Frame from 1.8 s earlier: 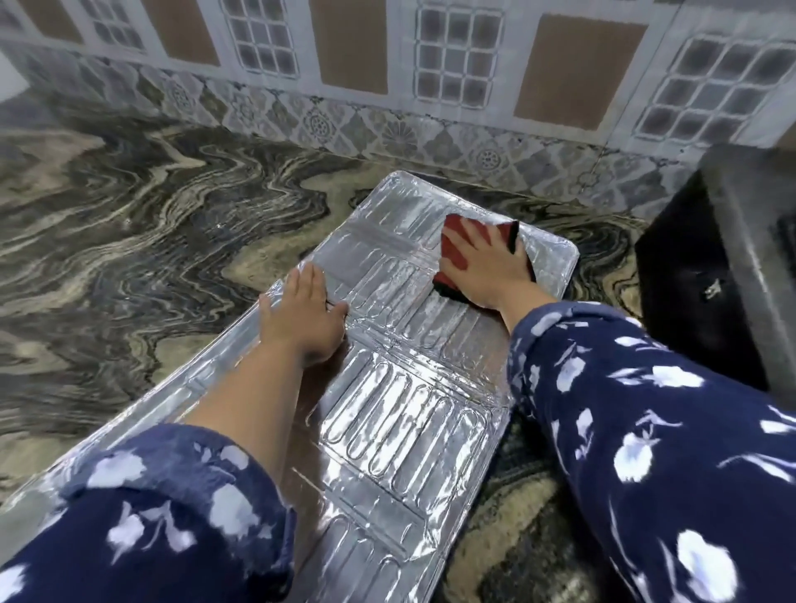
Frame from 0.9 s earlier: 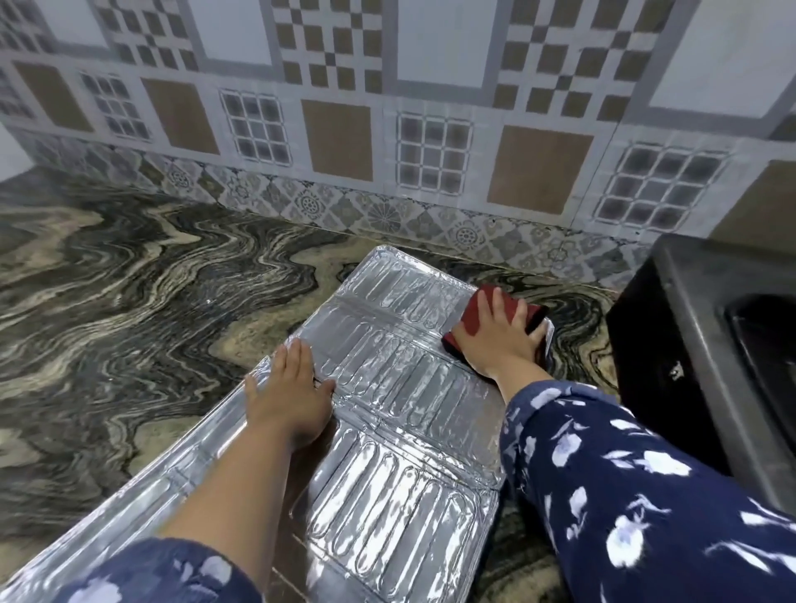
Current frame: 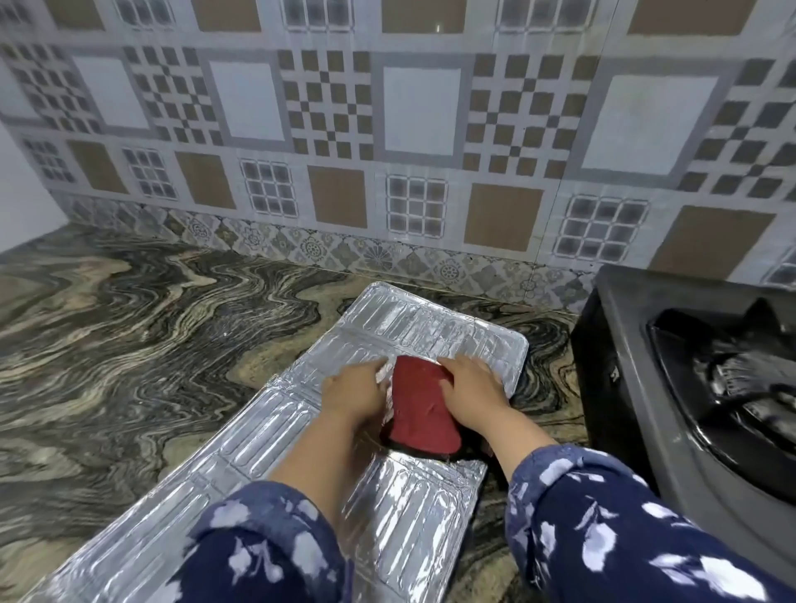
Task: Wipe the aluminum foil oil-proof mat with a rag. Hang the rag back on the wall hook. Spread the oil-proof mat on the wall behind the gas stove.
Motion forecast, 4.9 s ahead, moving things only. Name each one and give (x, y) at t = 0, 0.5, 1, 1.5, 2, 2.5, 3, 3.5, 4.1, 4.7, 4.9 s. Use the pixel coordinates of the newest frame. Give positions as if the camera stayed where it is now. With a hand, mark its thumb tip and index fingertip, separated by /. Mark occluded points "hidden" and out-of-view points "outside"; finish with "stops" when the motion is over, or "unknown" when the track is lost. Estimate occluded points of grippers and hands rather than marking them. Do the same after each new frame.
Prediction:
red rag with black trim: (425, 405) (435, 397) (527, 132) outside outside outside stops
aluminum foil oil-proof mat: (348, 479) (348, 479) (348, 479) (348, 479) (348, 479) (348, 479) (348, 479) (286, 573) (186, 575) outside outside
left hand: (388, 379)/(388, 355) (404, 365)/(418, 345) (461, 111)/(498, 73) outside outside (446, 195)/(471, 193) (164, 526)/(195, 488) (105, 563)/(107, 524) outside outside outside
right hand: (442, 377)/(438, 352) (452, 362)/(432, 356) (548, 104)/(529, 86) outside outside (516, 185)/(512, 168) (296, 493)/(294, 464) (202, 457)/(195, 445) (127, 381)/(120, 390) outside outside

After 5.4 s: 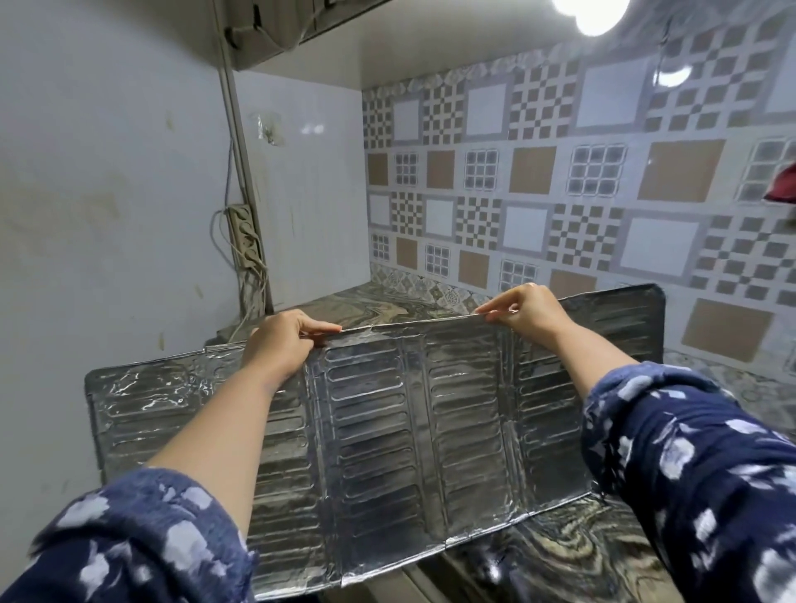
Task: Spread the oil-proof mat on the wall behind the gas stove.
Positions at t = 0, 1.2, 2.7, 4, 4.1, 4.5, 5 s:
aluminum foil oil-proof mat: (420, 448) (683, 263) outside outside outside outside outside
left hand: (303, 341)/(339, 325) (614, 162)/(623, 155) outside outside outside outside outside
right hand: (484, 318)/(476, 311) outside outside outside outside outside outside

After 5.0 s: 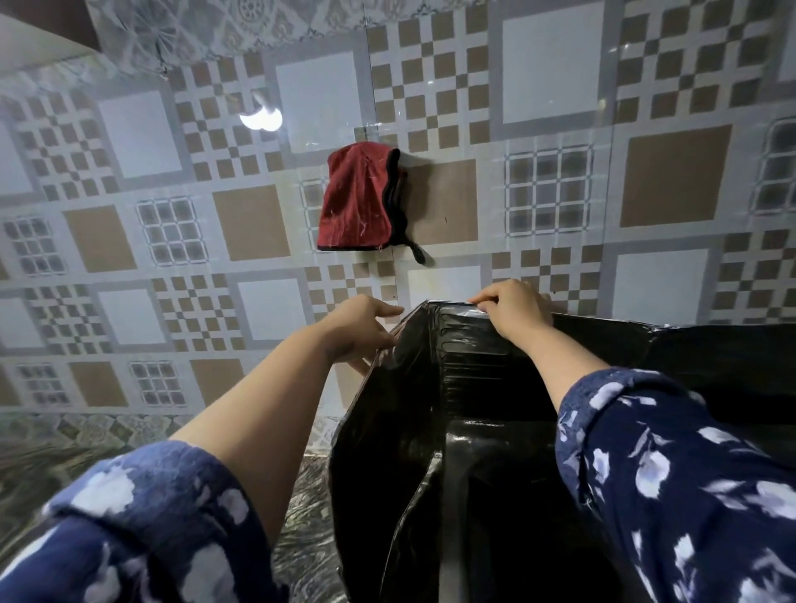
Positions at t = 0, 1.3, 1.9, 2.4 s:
left hand: (395, 340)/(404, 307) (432, 320)/(425, 311) (420, 326)/(415, 316) (419, 326)/(404, 304)

